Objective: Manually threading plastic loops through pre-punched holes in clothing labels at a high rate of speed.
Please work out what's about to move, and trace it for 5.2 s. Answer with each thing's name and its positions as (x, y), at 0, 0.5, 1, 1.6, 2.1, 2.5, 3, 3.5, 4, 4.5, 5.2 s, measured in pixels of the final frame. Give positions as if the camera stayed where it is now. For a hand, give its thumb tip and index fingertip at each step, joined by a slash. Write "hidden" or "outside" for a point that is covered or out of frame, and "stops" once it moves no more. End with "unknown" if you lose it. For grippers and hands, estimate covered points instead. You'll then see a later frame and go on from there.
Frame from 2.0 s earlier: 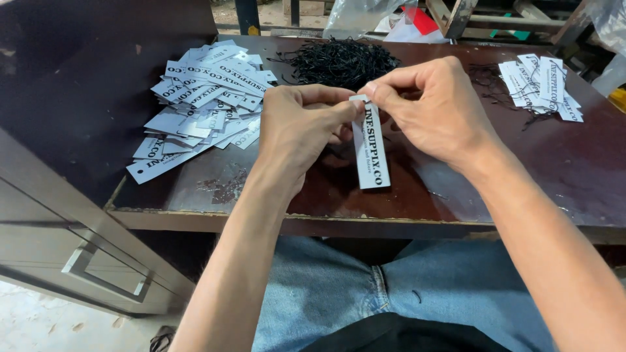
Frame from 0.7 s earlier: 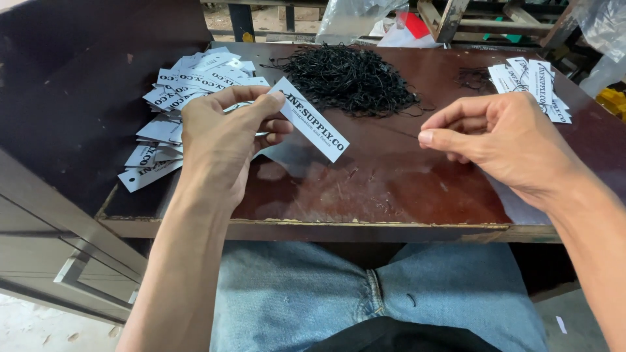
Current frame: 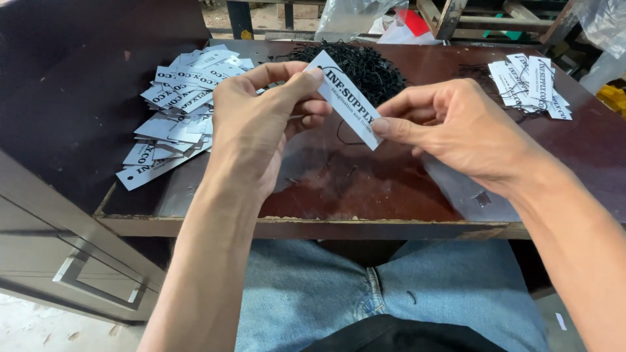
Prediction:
white printed clothing label: (344, 100) (469, 64) (549, 81) (539, 80) stops
white printed clothing label: (230, 83) (230, 83) (230, 83) (230, 83) (230, 83) (230, 83) (230, 83) (230, 83) (230, 83) (247, 90) (261, 95)
thin black loop string: (341, 122) (463, 45) (542, 63) hidden hidden hidden hidden hidden hidden hidden hidden
thin black loop string: hidden hidden hidden hidden (336, 105) (351, 97) (357, 117) (390, 125) (414, 88) (409, 97) (363, 119)
left hand: (322, 72)/(313, 75) (319, 89)/(319, 90) (318, 99)/(322, 106) (316, 113)/(325, 123) (320, 112)/(329, 121) (349, 88)/(366, 115) (357, 112)/(362, 121) (386, 140)/(400, 164) (371, 171)/(372, 193) (309, 122)/(305, 130) (257, 110)/(265, 96)
right hand: (372, 129)/(362, 125) (494, 96)/(492, 95) (556, 85)/(570, 96) (354, 105)/(356, 105) (333, 94)/(335, 104) (348, 101)/(352, 91) (359, 123)/(360, 101) (371, 103)/(363, 113) (414, 66)/(408, 74) (401, 83)/(397, 82) (375, 101)/(364, 95)

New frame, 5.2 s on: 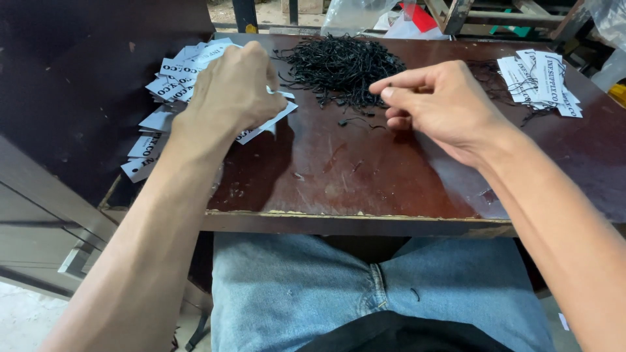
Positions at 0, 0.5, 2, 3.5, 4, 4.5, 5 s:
white printed clothing label: (266, 90) (314, 91) (342, 126) (368, 118) (341, 77) (353, 91) (401, 69)
thin black loop string: (368, 115) (350, 114) (353, 96) (343, 95) (360, 93) (336, 101) (393, 55)
left hand: (262, 105)/(269, 91) (304, 85)/(315, 100) (347, 93)/(352, 98) (340, 93)/(343, 85) (306, 77)/(301, 72) (320, 80)/(317, 74) (319, 66)/(317, 66)
right hand: (381, 97)/(369, 91) (348, 108)/(349, 110) (344, 98)/(346, 98) (349, 105)/(351, 84) (406, 119)/(404, 103) (399, 108)/(394, 90) (405, 96)/(400, 83)

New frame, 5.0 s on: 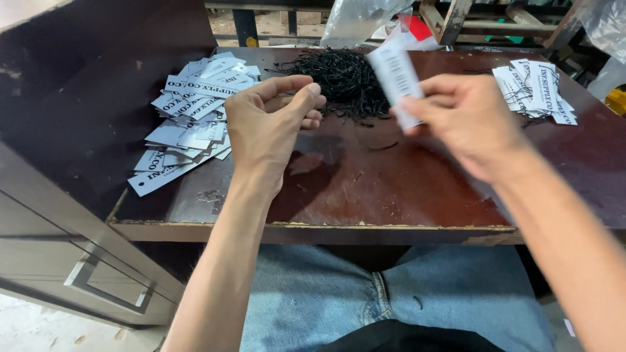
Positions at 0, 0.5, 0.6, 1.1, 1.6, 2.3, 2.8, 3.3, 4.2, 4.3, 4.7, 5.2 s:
white printed clothing label: (397, 86) (534, 82) (527, 90) (524, 91) stops
white printed clothing label: hidden hidden hidden hidden hidden hidden hidden hidden (321, 111) (318, 111) (321, 125) (333, 124)
thin black loop string: hidden hidden hidden hidden (363, 109) (376, 97) (373, 105) (372, 109) (365, 113) (366, 111) (364, 108) (356, 103)
left hand: (319, 84)/(317, 83) (321, 90)/(328, 97) (323, 95)/(332, 102) (279, 109)/(270, 104) (290, 116)/(278, 116) (299, 121)/(290, 117) (273, 101)/(262, 92) (265, 115)/(250, 99) (325, 84)/(328, 77) (319, 82)/(323, 77) (329, 82)/(332, 89) (346, 79)/(347, 86)
right hand: (403, 109)/(397, 97) (521, 89)/(551, 84) (519, 95)/(544, 93) (510, 83)/(510, 89) (365, 112)/(365, 108) (376, 95)/(375, 98) (374, 97)/(372, 104) (378, 100)/(373, 105) (372, 104)/(367, 106) (374, 101)/(366, 104) (369, 94)/(365, 96) (357, 101)/(357, 102)

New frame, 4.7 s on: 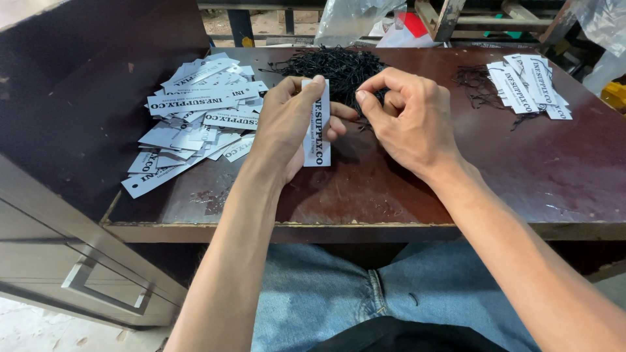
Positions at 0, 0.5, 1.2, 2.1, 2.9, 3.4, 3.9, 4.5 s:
white printed clothing label: (316, 123) (327, 122) (283, 104) (301, 103) (331, 125) (332, 128) (340, 129) (343, 132)
thin black loop string: (359, 106) (350, 100) (356, 104) (382, 88) (361, 96) (359, 96) (367, 102) (367, 104)
left hand: (323, 80)/(326, 86) (339, 76)/(340, 83) (284, 64)/(277, 66) (309, 65)/(300, 63) (353, 90)/(346, 86) (351, 95)/(355, 92) (359, 99)/(359, 100) (347, 109)/(358, 93)
right hand: (363, 91)/(359, 93) (351, 99)/(351, 99) (367, 100)/(360, 101) (382, 82)/(379, 78) (354, 99)/(354, 87) (353, 102)/(353, 84) (349, 105)/(353, 95) (351, 104)/(350, 98)

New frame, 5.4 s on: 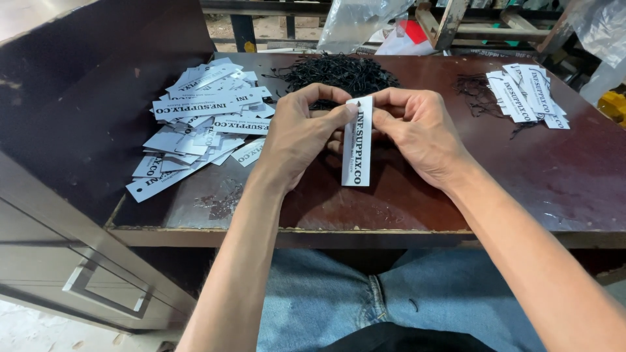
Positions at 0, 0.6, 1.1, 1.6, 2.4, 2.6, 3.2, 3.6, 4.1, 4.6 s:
white printed clothing label: (357, 142) (358, 145) (370, 146) (373, 145) (338, 95) (329, 89) (308, 86) (333, 99) (356, 101) (416, 50)
thin black loop string: (360, 105) (357, 109) (361, 109) (362, 115) (346, 88) (341, 84) (336, 88) (332, 99) (346, 117) (413, 35)
left hand: (354, 111)/(353, 102) (359, 112)/(355, 105) (358, 116)/(357, 104) (358, 117)/(356, 110) (309, 80)/(311, 78) (299, 79)/(298, 75) (277, 80)/(276, 73) (302, 85)/(303, 78) (328, 82)/(330, 76) (310, 88)/(319, 86)
right hand: (360, 112)/(349, 103) (353, 108)/(347, 107) (356, 99)/(350, 105) (363, 103)/(351, 101) (388, 88)/(377, 85) (398, 85)/(385, 82) (416, 86)/(407, 84) (378, 97)/(376, 92) (352, 106)/(350, 107) (421, 72)/(416, 69)

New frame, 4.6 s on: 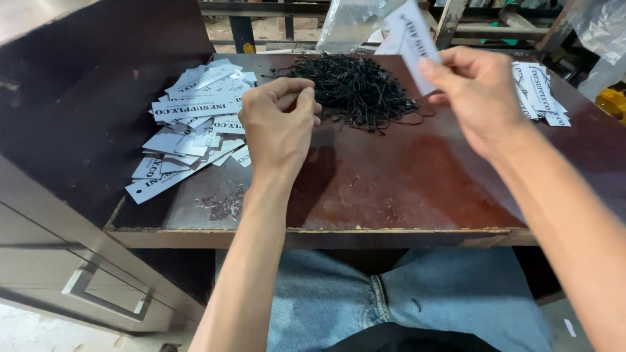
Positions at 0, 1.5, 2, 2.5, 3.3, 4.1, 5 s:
white printed clothing label: (416, 49) (528, 88) stops
thin black loop string: hidden (358, 112) (350, 102) (345, 109) (349, 104) (341, 100) (377, 95)
left hand: (310, 88)/(318, 86) (331, 118)/(338, 113) (340, 120)/(349, 100) (335, 108)/(346, 100) (340, 104)/(351, 100) (300, 94)/(307, 91) (275, 74)/(279, 81)
right hand: (420, 71)/(415, 68) (365, 108)/(365, 109) (352, 96)/(350, 100) (347, 100)/(346, 105) (343, 118)/(340, 109) (375, 98)/(373, 100) (387, 96)/(384, 93)

